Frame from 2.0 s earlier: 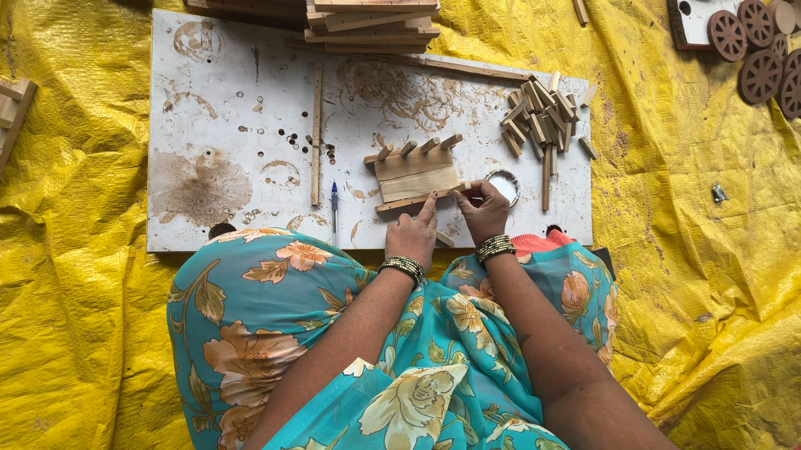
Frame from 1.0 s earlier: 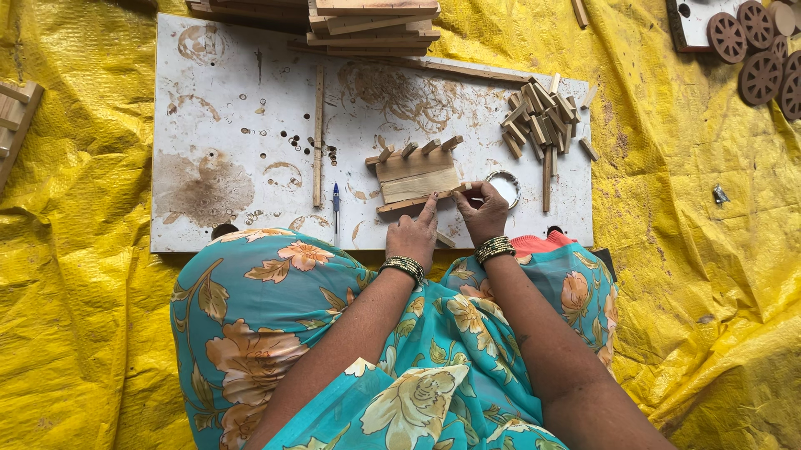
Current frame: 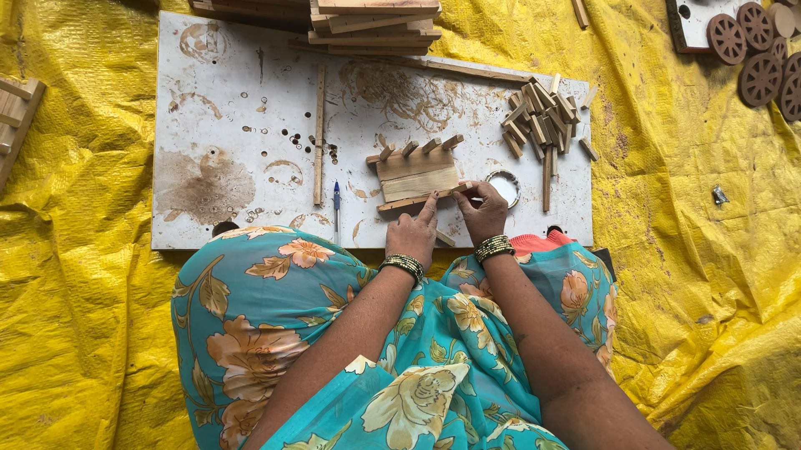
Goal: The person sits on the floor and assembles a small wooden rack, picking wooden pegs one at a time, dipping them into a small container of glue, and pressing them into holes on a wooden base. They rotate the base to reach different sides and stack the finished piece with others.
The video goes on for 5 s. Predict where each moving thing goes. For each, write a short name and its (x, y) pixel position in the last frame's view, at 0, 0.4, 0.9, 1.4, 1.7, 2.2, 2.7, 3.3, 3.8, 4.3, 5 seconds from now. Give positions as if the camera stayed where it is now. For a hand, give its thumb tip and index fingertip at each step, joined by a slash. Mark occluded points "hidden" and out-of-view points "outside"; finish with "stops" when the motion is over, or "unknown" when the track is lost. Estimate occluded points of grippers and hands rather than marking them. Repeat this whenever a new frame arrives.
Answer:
small bunch of wooden pegs: hidden hidden hidden (504, 144) (500, 146) (524, 161) (408, 238) (385, 234) (390, 233) (395, 231) (398, 220)
left hand: (419, 242)/(434, 214) (418, 242)/(434, 215) (413, 245)/(430, 213) (420, 237)/(421, 229) (419, 237)/(422, 229) (410, 227)/(418, 215) (400, 254)/(404, 242) (384, 243)/(385, 232) (390, 244)/(390, 232) (395, 240)/(393, 228) (399, 226)/(402, 219)
right hand: (454, 194)/(461, 187) (453, 194)/(459, 189) (518, 180)/(516, 172) (534, 153)/(535, 149) (497, 150)/(509, 138) (523, 166)/(540, 154) (405, 246)/(409, 224) (517, 185)/(504, 160) (494, 202)/(484, 165) (504, 185)/(496, 156) (441, 231)/(419, 216)

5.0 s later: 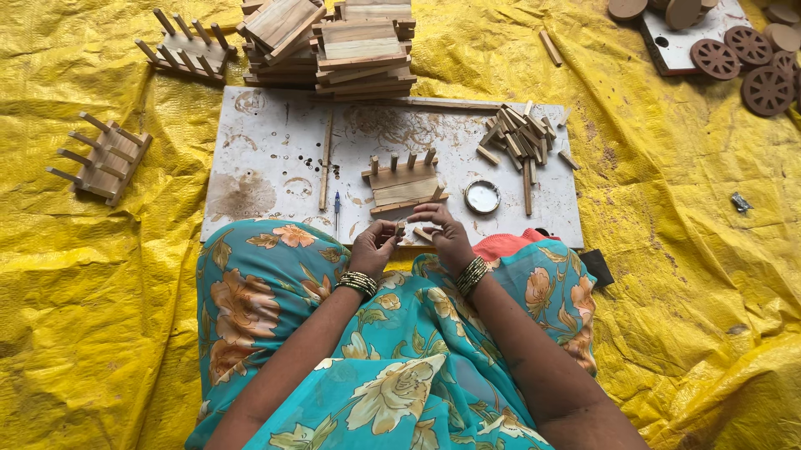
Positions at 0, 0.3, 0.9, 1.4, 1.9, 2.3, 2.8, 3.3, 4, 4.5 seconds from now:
right hand: (434, 238)/(410, 222) (429, 240)/(406, 226) (425, 236)/(405, 221) (422, 242)/(394, 227) (433, 238)/(405, 230) (425, 241)/(405, 227) (430, 238)/(403, 230) (418, 238)/(396, 231) (418, 241)/(392, 230) (427, 246)/(398, 227)

